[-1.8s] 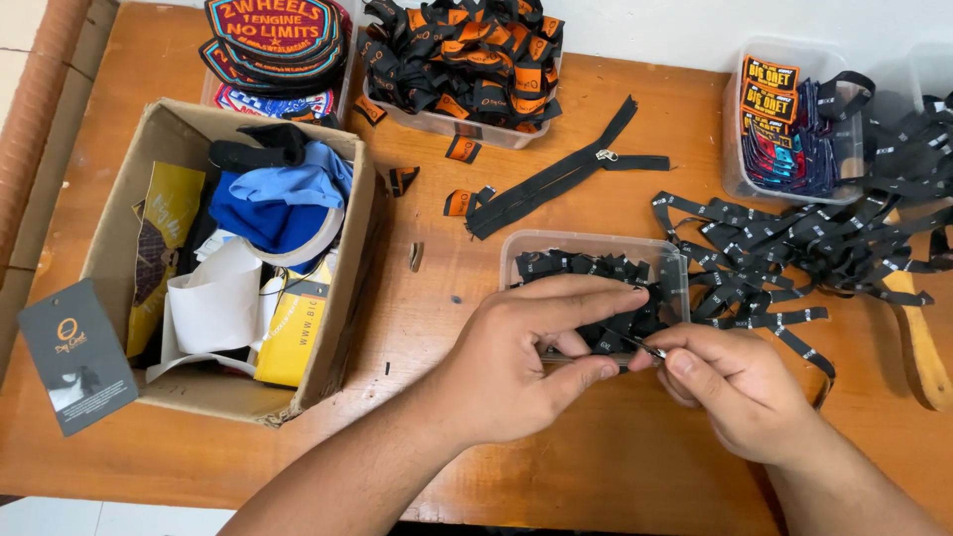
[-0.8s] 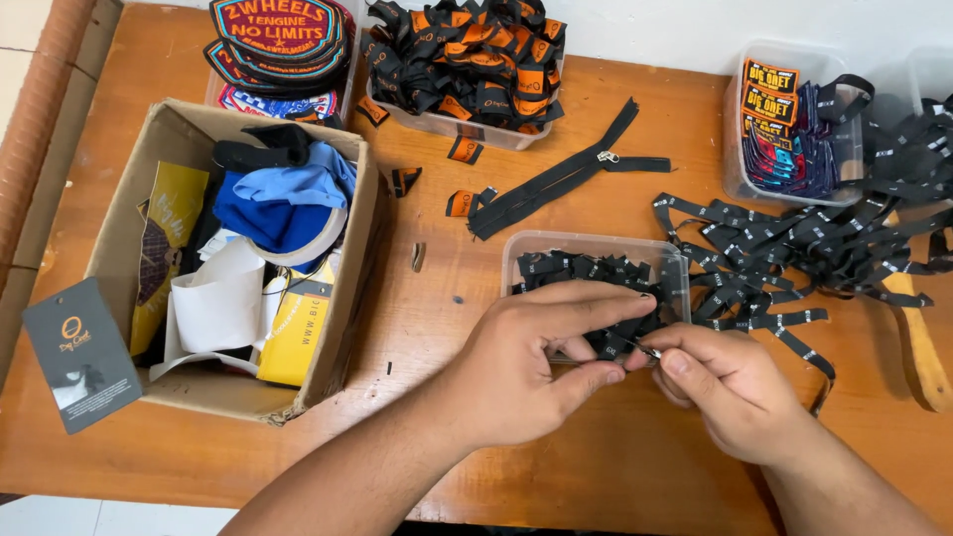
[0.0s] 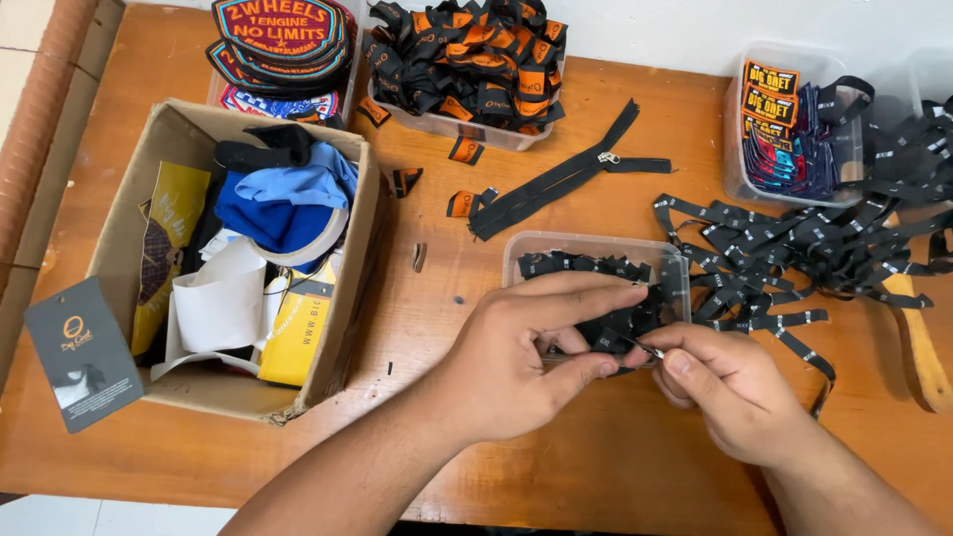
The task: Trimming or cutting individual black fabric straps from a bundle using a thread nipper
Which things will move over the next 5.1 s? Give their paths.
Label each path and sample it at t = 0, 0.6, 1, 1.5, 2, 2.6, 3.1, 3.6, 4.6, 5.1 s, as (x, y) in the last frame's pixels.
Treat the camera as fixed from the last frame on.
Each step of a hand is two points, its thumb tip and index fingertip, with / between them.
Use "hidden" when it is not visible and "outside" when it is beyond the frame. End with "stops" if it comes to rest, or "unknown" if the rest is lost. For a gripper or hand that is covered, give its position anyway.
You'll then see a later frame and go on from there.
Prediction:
thread nipper: (652, 350) (654, 349) (654, 349) (683, 335) (687, 354) (705, 334) (668, 347) (666, 353) (659, 348) (656, 350)
long black printed fabric strap: (624, 363) (622, 365) (622, 365) (600, 371) (636, 349) (648, 353) (621, 365) stops
left hand: (612, 357)/(636, 293) (616, 354)/(635, 308) (614, 356)/(636, 303) (581, 331)/(598, 246) (623, 361)/(631, 251) (621, 365)/(651, 349) (600, 335)/(628, 308) (607, 357)/(638, 317) stops
right hand: (674, 354)/(632, 361) (679, 354)/(634, 358) (676, 356)/(636, 363) (707, 342)/(658, 335) (651, 362)/(652, 330) (685, 338)/(676, 310) (687, 348)/(648, 354) (686, 355)/(642, 362) (679, 354)/(642, 364) (677, 353)/(638, 363)

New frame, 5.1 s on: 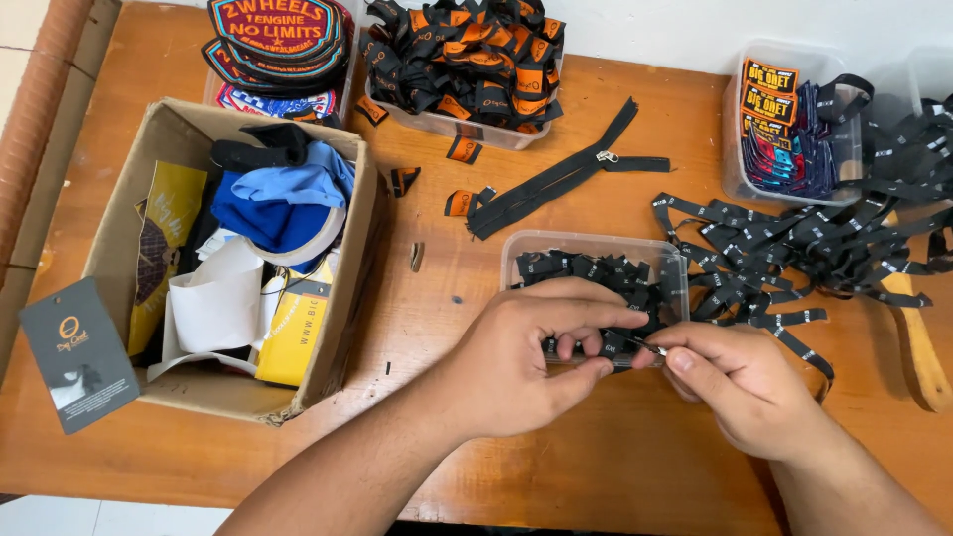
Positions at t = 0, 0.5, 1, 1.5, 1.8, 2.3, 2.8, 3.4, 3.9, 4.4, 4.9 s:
thread nipper: (655, 350) (675, 342) (690, 343) (685, 351) (694, 354) (711, 334) (710, 333) (667, 350) (666, 349) (663, 349) (672, 346)
long black printed fabric strap: (621, 362) (606, 370) (609, 368) (629, 349) (635, 365) (644, 362) (628, 373) (631, 374) (629, 374) (627, 374) (610, 370)
left hand: (607, 362)/(643, 319) (587, 335)/(605, 268) (588, 338)/(607, 261) (619, 367)/(632, 269) (626, 387)/(646, 278) (627, 381)/(642, 352) (600, 346)/(633, 309) (613, 364)/(640, 305) (613, 366)/(636, 303) (611, 367)/(639, 306) (583, 331)/(604, 256)
right hand: (676, 353)/(637, 363) (696, 346)/(648, 346) (663, 352)/(656, 317) (654, 359)/(649, 325) (655, 358)/(654, 351) (673, 336)/(672, 332) (735, 345)/(683, 312) (688, 352)/(643, 356) (688, 350)/(643, 357) (686, 353)/(645, 357) (694, 350)/(650, 348)

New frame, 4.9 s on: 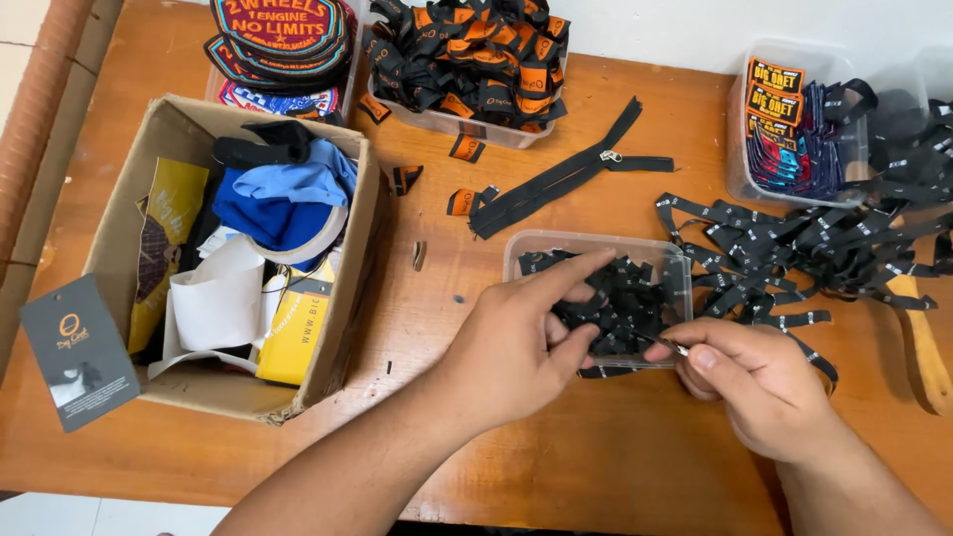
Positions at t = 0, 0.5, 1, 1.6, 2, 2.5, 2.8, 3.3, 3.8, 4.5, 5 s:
thread nipper: (676, 347) (700, 360) (719, 356) (715, 345) (668, 354) (661, 358) (658, 358) stops
long black printed fabric strap: (614, 371) (640, 361) (651, 358) (637, 367) (631, 369) (628, 372) (626, 371) stops
left hand: (586, 331)/(608, 256) (632, 368)/(644, 275) (646, 386)/(656, 298) (611, 341)/(639, 338) (608, 353)/(636, 322) (614, 365)/(641, 328) (608, 364)/(644, 329) stops
right hand: (698, 351)/(654, 349) (665, 370)/(661, 353) (677, 355)/(677, 344) (726, 358)/(689, 321) (688, 358)/(655, 352) (681, 360)/(644, 362) (679, 361)/(642, 365) (675, 362)/(643, 364) (673, 360)/(641, 367) stops

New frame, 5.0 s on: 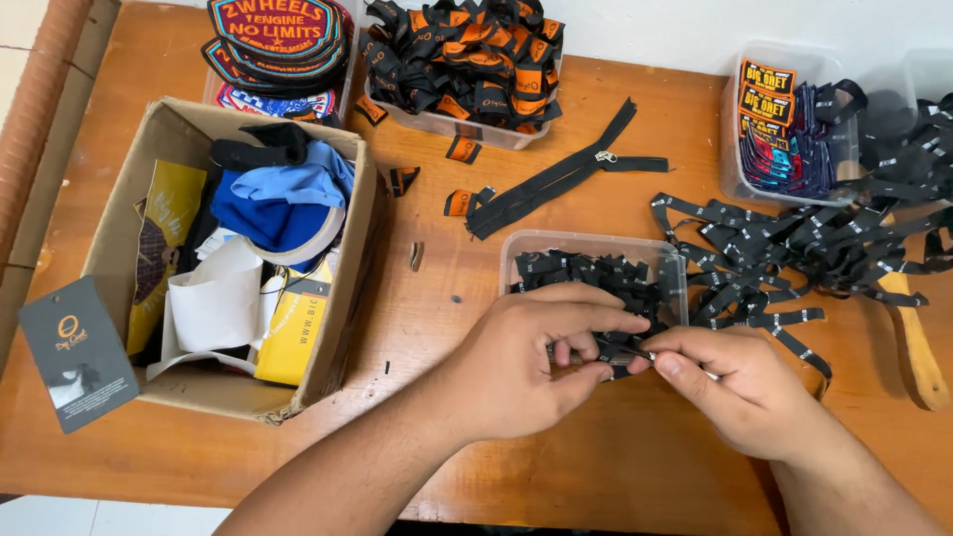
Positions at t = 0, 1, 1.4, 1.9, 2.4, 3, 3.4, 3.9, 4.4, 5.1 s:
thread nipper: (648, 354) (670, 358) (668, 359) (726, 307) (711, 344) (694, 350) (682, 345) (661, 354) stops
long black printed fabric strap: (621, 363) (625, 355) (630, 360) (662, 347) (638, 364) (651, 382) (635, 382) stops
left hand: (604, 368)/(642, 326) (622, 376)/(628, 257) (627, 375)/(610, 246) (635, 398)/(641, 271) (646, 409)/(617, 404) (634, 380)/(664, 369) (594, 323)/(620, 303) (604, 354)/(635, 324) (608, 356)/(638, 326) (602, 349)/(638, 304)
right hand: (663, 360)/(634, 366) (635, 364)/(633, 350) (635, 374)/(641, 358) (697, 307)/(694, 300) (682, 341)/(679, 335) (666, 348)/(666, 346) (702, 342)/(661, 342) (681, 352)/(639, 368) (675, 357)/(642, 372) (679, 353)/(650, 371)

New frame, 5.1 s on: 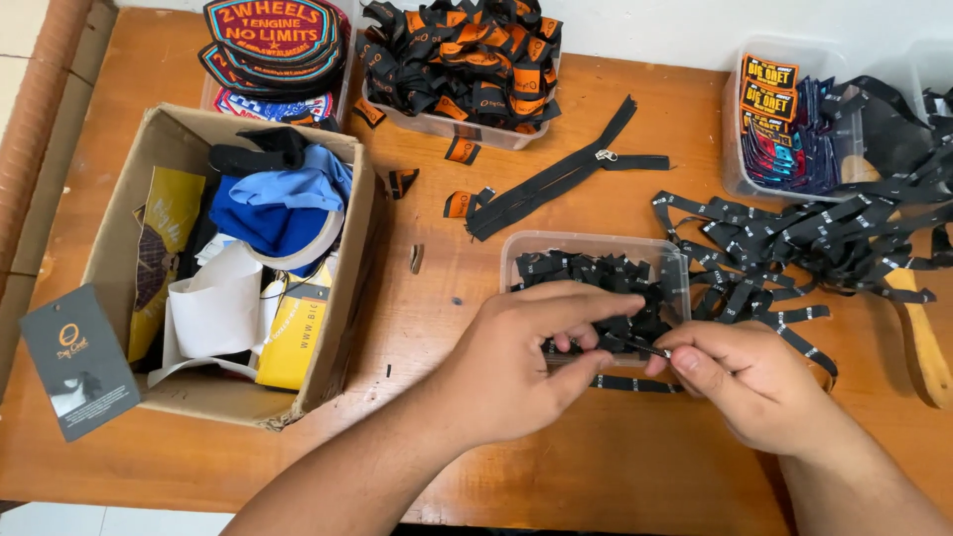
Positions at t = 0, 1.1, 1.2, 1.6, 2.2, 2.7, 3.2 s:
thread nipper: (658, 351) (702, 335) (708, 330) (704, 329) (663, 350) stops
long black printed fabric strap: (633, 384) (645, 350) (646, 350) (641, 383) stops
left hand: (603, 352)/(638, 305) (621, 378)/(634, 330) (616, 371)/(633, 341) (607, 342)/(632, 338) (608, 346)/(636, 311) (613, 356)/(637, 318) (614, 358)/(640, 320)
right hand: (681, 354)/(652, 372) (671, 332)/(664, 329) (678, 327)/(672, 325) (720, 345)/(678, 315) (687, 350)/(641, 360) (686, 357)/(645, 364) (678, 357)/(642, 358)

